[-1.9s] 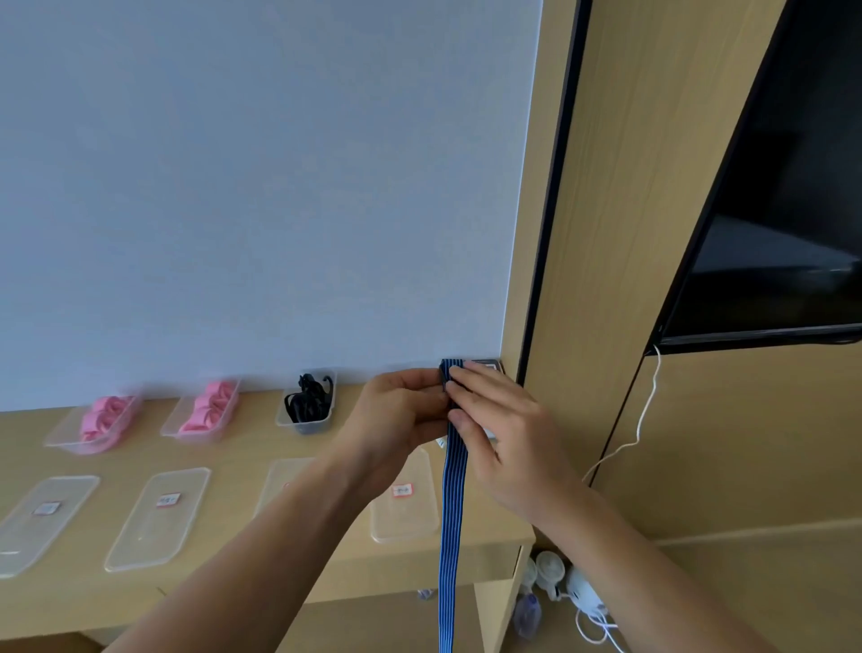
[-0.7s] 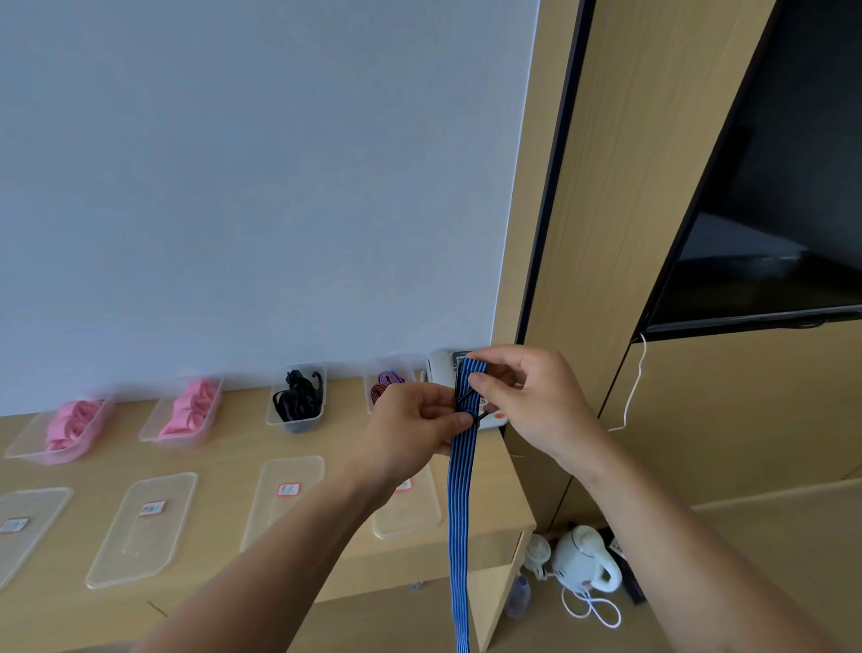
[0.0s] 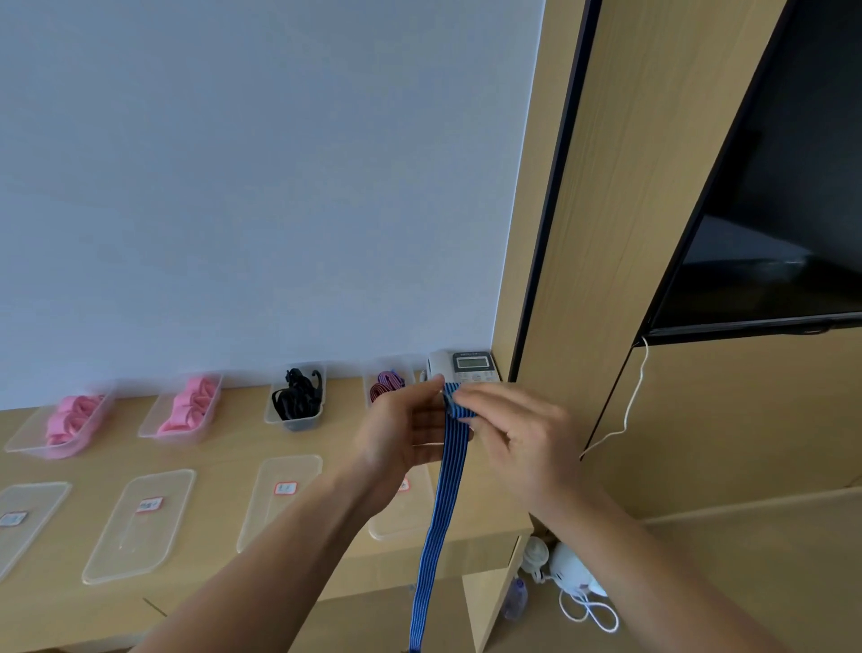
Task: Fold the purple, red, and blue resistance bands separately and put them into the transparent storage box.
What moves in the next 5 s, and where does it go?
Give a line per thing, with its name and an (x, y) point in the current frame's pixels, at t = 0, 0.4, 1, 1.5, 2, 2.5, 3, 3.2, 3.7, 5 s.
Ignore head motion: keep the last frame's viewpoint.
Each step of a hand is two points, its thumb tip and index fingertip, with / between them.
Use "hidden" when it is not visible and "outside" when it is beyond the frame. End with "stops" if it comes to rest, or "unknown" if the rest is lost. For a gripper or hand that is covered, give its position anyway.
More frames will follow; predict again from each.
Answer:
blue striped resistance band: (454, 458) (451, 447) (459, 444) (464, 442) (466, 450) (465, 457) (464, 450) (465, 447) (475, 444) (451, 464)
left hand: (442, 380)/(467, 406) (448, 383)/(467, 395) (458, 388)/(477, 403) (458, 401)/(475, 433) (458, 376)/(479, 411) (464, 392)/(477, 401) (461, 388)/(478, 397) (463, 384)/(471, 398) (461, 385)/(488, 442) (456, 410)/(470, 425)
right hand: (478, 407)/(464, 388) (471, 420)/(458, 398) (459, 404)/(453, 388) (476, 388)/(475, 375) (490, 405)/(485, 391) (488, 424)/(470, 415) (470, 409)/(466, 388) (471, 406)/(469, 387) (483, 399)/(483, 375) (456, 438)/(452, 404)

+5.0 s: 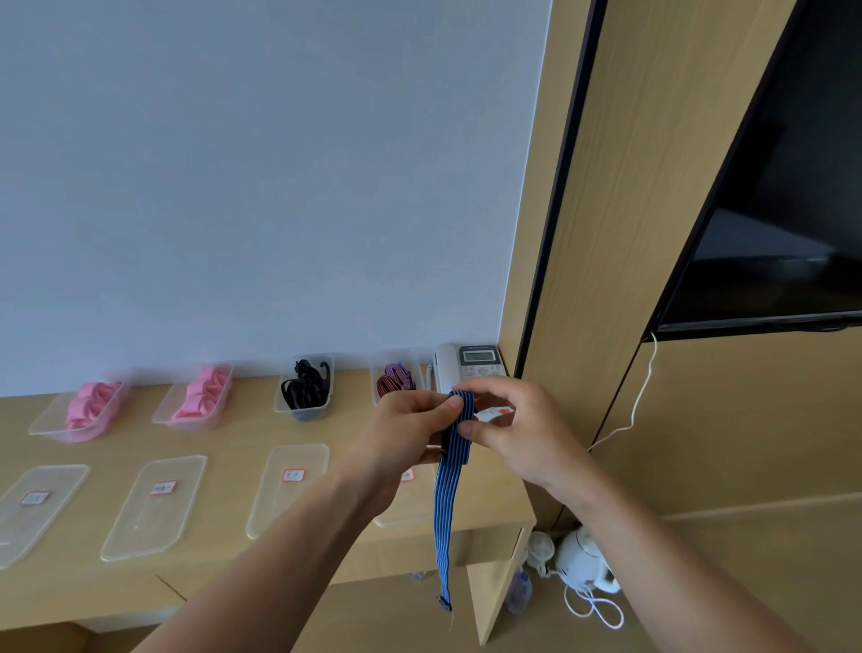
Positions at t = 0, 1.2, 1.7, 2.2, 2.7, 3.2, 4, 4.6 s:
blue striped resistance band: (453, 451) (456, 446) (456, 433) (465, 437) (470, 431) (453, 454) (454, 441) (466, 418)
left hand: (458, 398)/(472, 414) (460, 382)/(479, 400) (456, 384)/(480, 392) (461, 381)/(494, 406) (462, 382)/(487, 439) (446, 387)/(467, 408) (461, 404)/(475, 411) (461, 383)/(483, 434)
right hand: (458, 426)/(454, 392) (469, 419)/(469, 414) (455, 419)/(475, 373) (466, 414)/(483, 369) (471, 404)/(490, 364) (463, 443)/(456, 423) (445, 454)/(455, 381) (471, 396)/(482, 349)

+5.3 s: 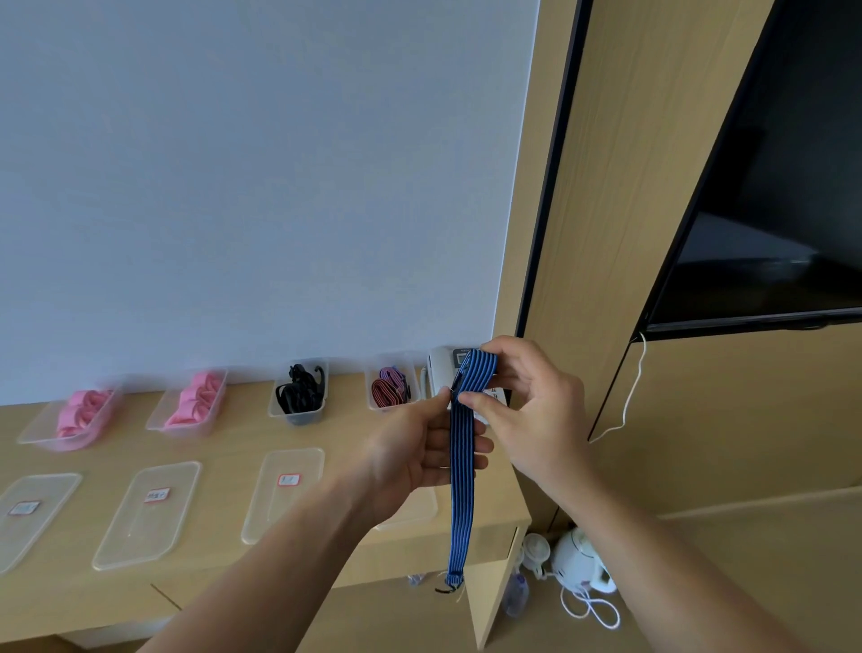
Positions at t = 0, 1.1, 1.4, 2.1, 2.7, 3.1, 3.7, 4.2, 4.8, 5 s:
blue striped resistance band: (463, 420) (452, 439) (455, 430) (459, 430) (454, 425) (472, 432) (485, 408) (461, 423) (445, 414) (448, 415)
left hand: (447, 387)/(483, 429) (460, 390)/(477, 414) (447, 382)/(473, 418) (449, 367)/(475, 409) (450, 386)/(471, 390) (474, 403)/(490, 404) (467, 391)/(493, 437) (449, 373)/(473, 400) (445, 383)/(462, 397) (450, 383)/(466, 405)
right hand: (462, 392)/(481, 352) (454, 432)/(456, 385) (459, 417)/(460, 378) (470, 410)/(460, 377) (462, 408)/(460, 398) (470, 428)/(469, 379) (485, 403)/(495, 356) (458, 425)/(462, 398) (444, 423)/(460, 353) (448, 424)/(451, 367)

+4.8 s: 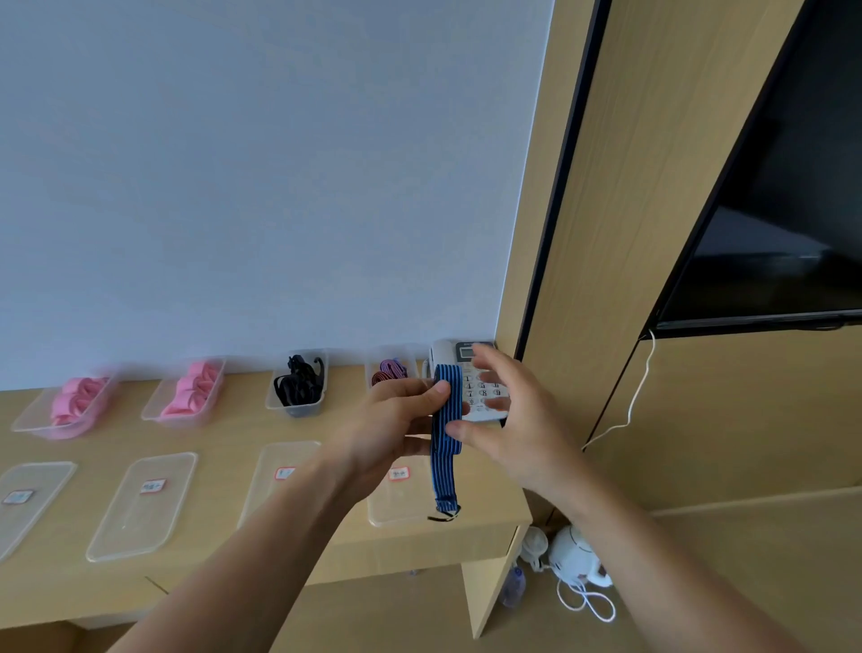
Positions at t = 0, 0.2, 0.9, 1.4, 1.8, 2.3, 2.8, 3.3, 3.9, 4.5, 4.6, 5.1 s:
blue striped resistance band: (447, 417) (451, 418) (456, 393) (451, 413) (435, 411) (419, 413) (407, 422) (355, 407) (329, 389) (331, 394) (337, 392) (375, 376)
left hand: (448, 384)/(466, 399) (454, 386)/(470, 408) (442, 376)/(471, 408) (446, 363)/(468, 384) (433, 381)/(445, 390) (417, 393)/(428, 395) (406, 406)/(408, 392) (355, 394)/(357, 383) (326, 376)/(327, 370) (333, 389)/(329, 376) (340, 388)/(334, 372) (374, 392)/(375, 360)
right hand: (447, 426)/(465, 352) (451, 427)/(455, 367) (456, 393)/(471, 344) (455, 421)/(461, 387) (439, 432)/(456, 370) (425, 436)/(439, 404) (418, 456)/(420, 449) (370, 451)/(371, 447) (353, 421)/(341, 421) (352, 417)/(336, 412) (350, 401)/(341, 402) (368, 387)/(375, 379)

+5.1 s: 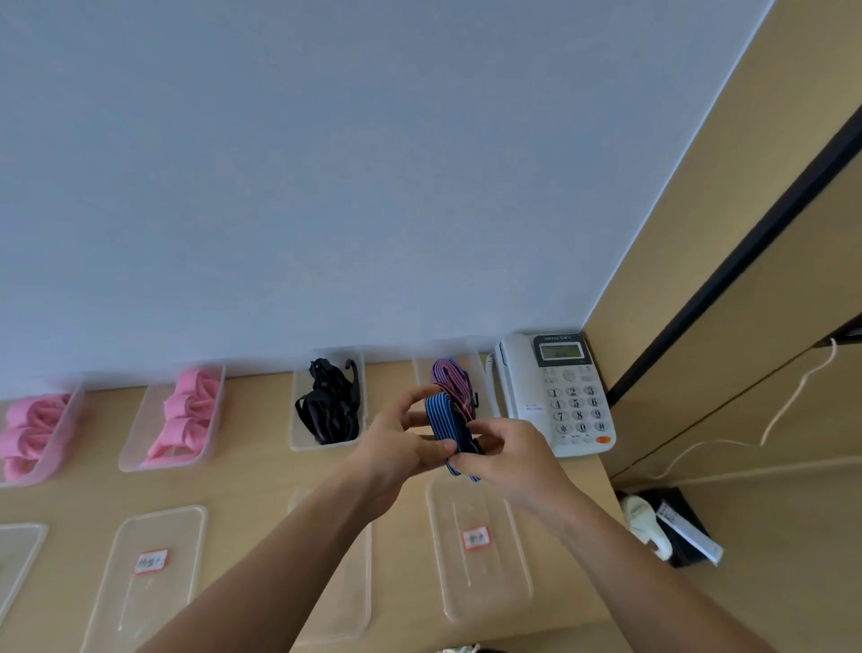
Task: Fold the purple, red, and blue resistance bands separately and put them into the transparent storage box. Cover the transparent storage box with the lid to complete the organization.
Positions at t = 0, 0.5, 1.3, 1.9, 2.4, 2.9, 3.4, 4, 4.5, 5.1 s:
blue striped resistance band: (450, 427) (440, 359) (449, 369) stops
transparent lid with label: (478, 545) (478, 545) (478, 545) (478, 545) (474, 544) (468, 424) (453, 389) stops
left hand: (450, 454)/(445, 397) (441, 370)/(428, 332) (444, 381)/(434, 358) (421, 403)/(402, 376) (404, 490)/(396, 465) (406, 409)/(407, 408) (421, 384)/(417, 383) (428, 379)/(421, 381) (421, 379)/(423, 381) (426, 389)/(418, 389)
right hand: (449, 462)/(452, 437) (449, 373)/(459, 357) (460, 383)/(467, 370) (472, 447)/(473, 430) (430, 573)/(458, 509) (431, 452)/(455, 399) (420, 396)/(438, 364) (419, 403)/(440, 364) (417, 400)/(431, 367) (412, 410)/(433, 368)

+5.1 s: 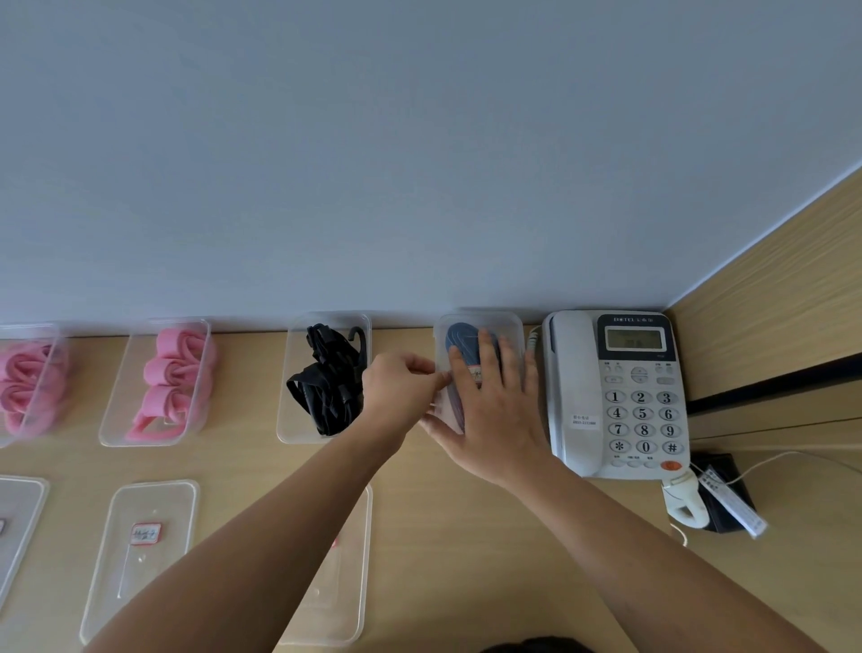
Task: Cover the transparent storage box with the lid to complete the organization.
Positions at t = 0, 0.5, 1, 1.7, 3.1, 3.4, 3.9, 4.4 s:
transparent lid with label: (325, 563) (325, 563) (325, 563) (325, 563) (328, 505) (261, 518) (329, 373) (339, 376)
left hand: (446, 375)/(437, 374) (448, 381)/(434, 378) (451, 376)/(444, 320) (460, 441)/(446, 326) (228, 436)/(234, 419) (214, 407)/(224, 395) (283, 350)/(285, 344) (293, 358)/(294, 350)
right hand: (425, 409)/(457, 349) (436, 408)/(458, 346) (471, 365)/(492, 321) (471, 365)/(490, 324) (259, 546)/(296, 488) (190, 560)/(235, 490) (270, 370)/(331, 337) (301, 372)/(336, 328)

